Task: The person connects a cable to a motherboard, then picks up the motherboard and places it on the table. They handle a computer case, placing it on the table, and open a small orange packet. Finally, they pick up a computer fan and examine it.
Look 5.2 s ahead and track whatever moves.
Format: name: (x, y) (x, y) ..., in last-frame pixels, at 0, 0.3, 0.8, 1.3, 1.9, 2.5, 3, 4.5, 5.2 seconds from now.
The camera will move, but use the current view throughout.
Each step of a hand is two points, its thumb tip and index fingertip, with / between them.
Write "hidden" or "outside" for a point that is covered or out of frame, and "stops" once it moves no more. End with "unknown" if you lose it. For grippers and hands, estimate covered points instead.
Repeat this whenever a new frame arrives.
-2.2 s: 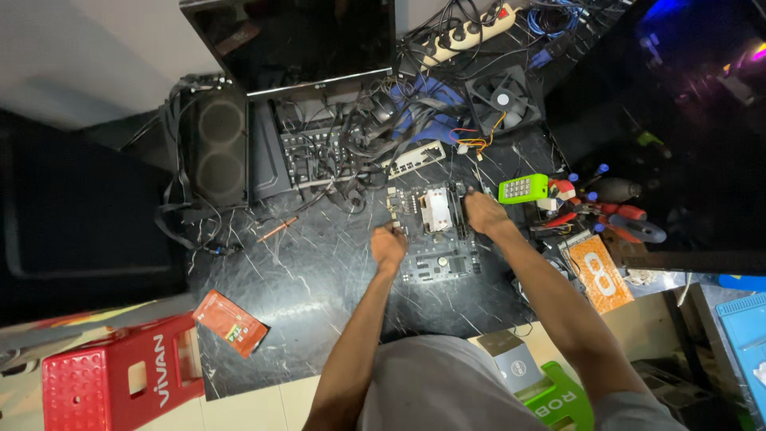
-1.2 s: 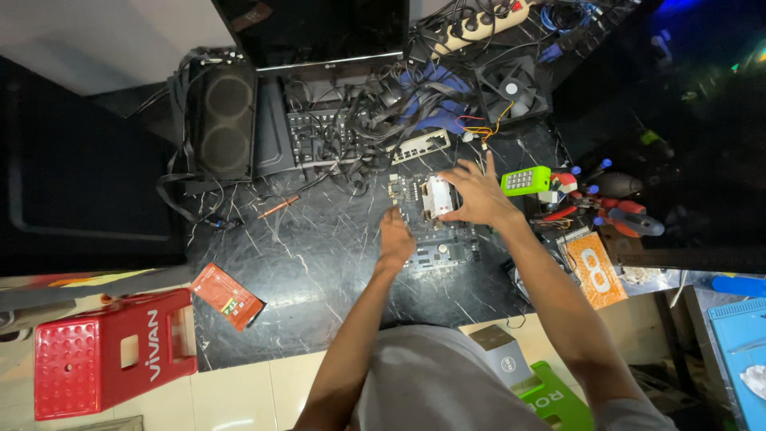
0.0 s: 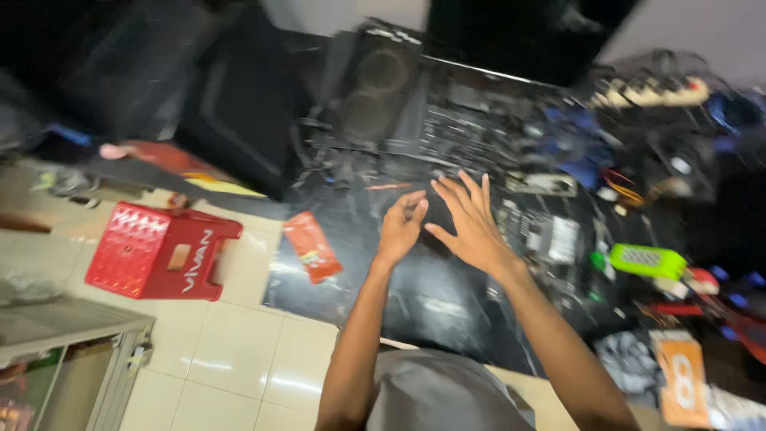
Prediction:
black open computer case: (126, 60) (126, 60) outside outside outside (440, 235) (418, 256) (402, 269) (401, 262)
left hand: (426, 210)/(425, 201) (257, 179)/(258, 170) (60, 101)/outside (30, 98)/outside outside (348, 303)/(339, 261) (350, 300)/(351, 292) (332, 250)/(326, 242) (367, 194)/(385, 178)
right hand: (427, 234)/(432, 190) (285, 172)/(289, 130) outside outside outside (480, 314)/(501, 294) (459, 315)/(480, 299) (421, 268)/(451, 243) (393, 166)/(413, 197)

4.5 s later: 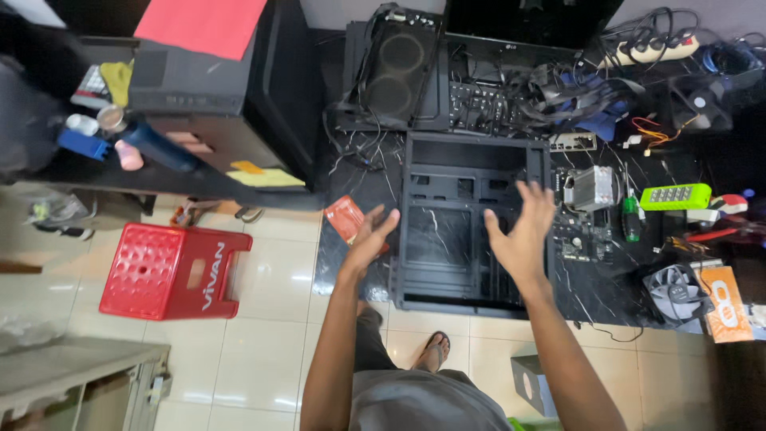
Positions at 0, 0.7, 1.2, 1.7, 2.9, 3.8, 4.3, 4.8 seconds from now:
black open computer case: (473, 224) (461, 224) (466, 212) (462, 224) (467, 248) (470, 230) (466, 223) (460, 216)
copper-colored thermal paste syringe: hidden hidden (430, 156) (425, 160) hidden hidden hidden (371, 179)
left hand: (401, 216)/(382, 214) (406, 169)/(422, 151) (409, 162)/(410, 163) (401, 173)/(404, 166) (415, 176)/(410, 161) (371, 199)/(371, 198) (367, 190)/(370, 190) (378, 190)/(378, 189)
right hand: (491, 221)/(522, 190) (439, 133)/(458, 163) (444, 158)/(449, 152) (457, 168)/(448, 160) (463, 187)/(453, 177) (459, 154)/(457, 155) (440, 149)/(442, 140) (393, 186)/(388, 175)

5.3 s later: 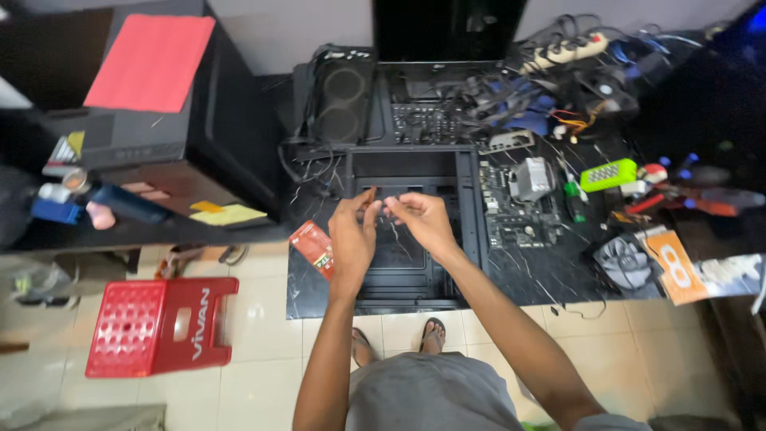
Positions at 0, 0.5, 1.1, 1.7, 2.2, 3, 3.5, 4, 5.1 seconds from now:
orange thermal paste packet: (315, 248) (315, 248) (315, 248) (317, 247) (317, 247) (275, 210) (304, 184) (398, 205) (430, 238)
copper-colored thermal paste syringe: (376, 199) (405, 211) (358, 221) (355, 229) (355, 231) (328, 227) (342, 217) (395, 220) (459, 256)
left hand: (381, 211)/(375, 200) (406, 230)/(389, 193) (316, 237)/(307, 225) (342, 277)/(341, 262) (338, 277)/(336, 265) (284, 247)/(286, 240) (321, 221)/(315, 206) (371, 237)/(378, 225) (433, 281)/(441, 237)
right hand: (390, 206)/(395, 207) (398, 214)/(405, 213) (369, 205)/(370, 205) (364, 215)/(365, 215) (364, 219)/(364, 219) (336, 214)/(337, 211) (354, 215)/(352, 209) (404, 222)/(403, 217) (463, 238)/(459, 245)

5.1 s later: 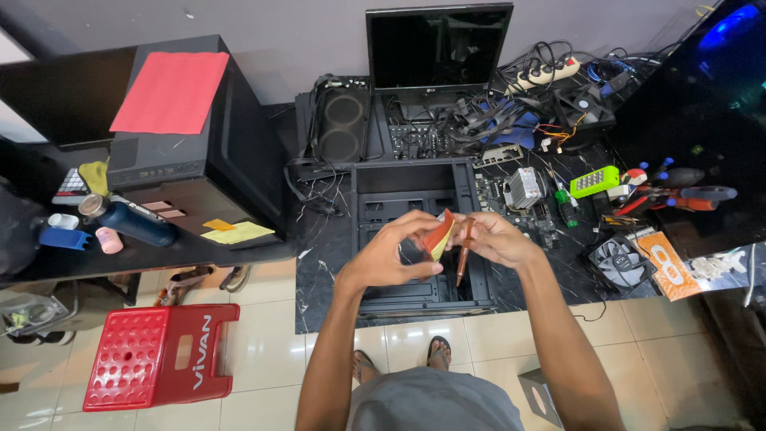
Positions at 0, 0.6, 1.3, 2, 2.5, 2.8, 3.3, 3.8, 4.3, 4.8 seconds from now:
orange thermal paste packet: (436, 237) (406, 245) (415, 222) (385, 232) (390, 232) (380, 222) (379, 227) (372, 233) stops
copper-colored thermal paste syringe: (463, 254) (453, 235) (440, 202) (437, 204) (435, 202) (420, 192) (411, 194) hidden hidden hidden
small dark plastic spatula: hidden hidden hidden hidden (453, 211) (463, 196) (474, 177) (451, 178) (447, 188) (445, 184)
left hand: (443, 272)/(447, 232) (436, 250)/(423, 237) (437, 242)/(423, 200) (431, 248)/(424, 200) (437, 247)/(422, 193) (425, 231)/(401, 186) (420, 232)/(395, 189) (421, 230)/(405, 193) (425, 237)/(403, 204) (425, 231)/(405, 197)
right hand: (466, 237)/(462, 244) (462, 219)/(452, 225) (451, 198)/(447, 196) (444, 207)/(439, 215) (456, 205)/(447, 210) (464, 199)/(462, 195) (472, 185)/(460, 200) (421, 207)/(453, 203) (414, 228)/(446, 219) (415, 237)/(445, 218)

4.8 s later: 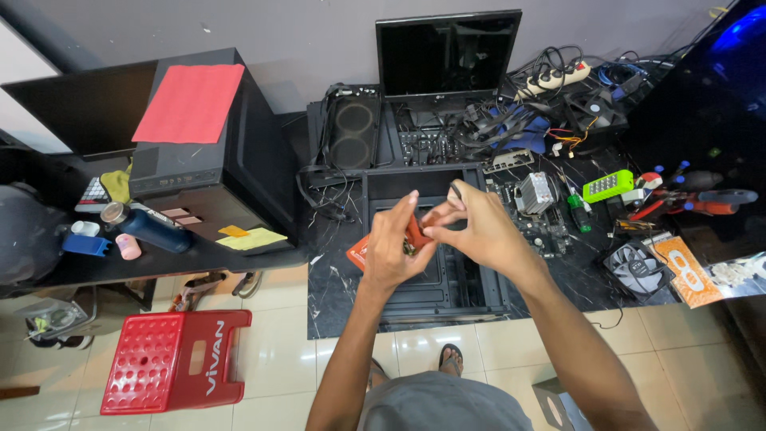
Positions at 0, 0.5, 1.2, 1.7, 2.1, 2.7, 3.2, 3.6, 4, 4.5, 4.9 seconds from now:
orange thermal paste packet: (388, 243) (384, 245) (378, 247) (372, 245) (375, 244) (396, 232) (390, 231) (383, 227) (377, 235) (384, 239) (385, 240)
small dark plastic spatula: (456, 192) (450, 194) (431, 207) (427, 207) (425, 202) (438, 198) (420, 215) hidden hidden hidden hidden
left hand: (437, 238)/(417, 205) (439, 241)/(429, 204) (416, 239)/(414, 212) (424, 236)/(411, 215) (421, 237)/(407, 219) (437, 234)/(411, 221) (432, 233)/(405, 219) (413, 227)/(395, 211) (419, 238)/(405, 214) (429, 245)/(414, 224) (427, 245)/(414, 220)
right hand: (427, 244)/(457, 225) (427, 248)/(454, 223) (426, 246)/(440, 235) (424, 251)/(434, 238) (421, 253)/(433, 236) (440, 207)/(421, 214) (434, 220)/(430, 217) (411, 229)/(404, 212) (422, 250)/(415, 244) (428, 245)/(419, 247) (430, 245)/(421, 254)

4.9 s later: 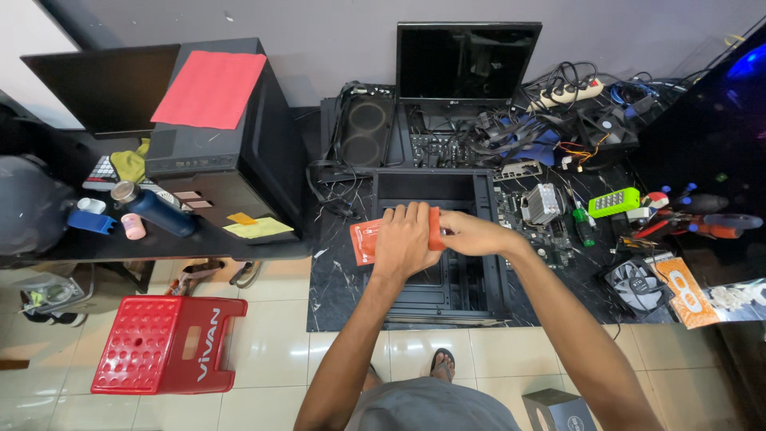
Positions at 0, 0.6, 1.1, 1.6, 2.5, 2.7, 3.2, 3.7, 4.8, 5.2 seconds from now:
orange thermal paste packet: (395, 236) (395, 215) (408, 217) (391, 210) (271, 127) (255, 124) (208, 113) (191, 100) (217, 102) hidden
left hand: (436, 244)/(425, 218) (431, 228)/(395, 203) (404, 198)/(402, 196) (387, 197)/(382, 194) (264, 113)/(267, 123) (248, 100)/(253, 113) (178, 74)/(201, 100) (171, 85)/(168, 87) (442, 223)/(447, 212) (530, 221)/(525, 207)
right hand: (439, 245)/(429, 253) (424, 218)/(422, 206) (424, 200)/(421, 191) (398, 195)/(401, 197) (287, 118)/(290, 129) (271, 103)/(275, 115) (217, 78)/(228, 102) (204, 58)/(222, 87) (492, 195)/(494, 181) (565, 220)/(567, 211)

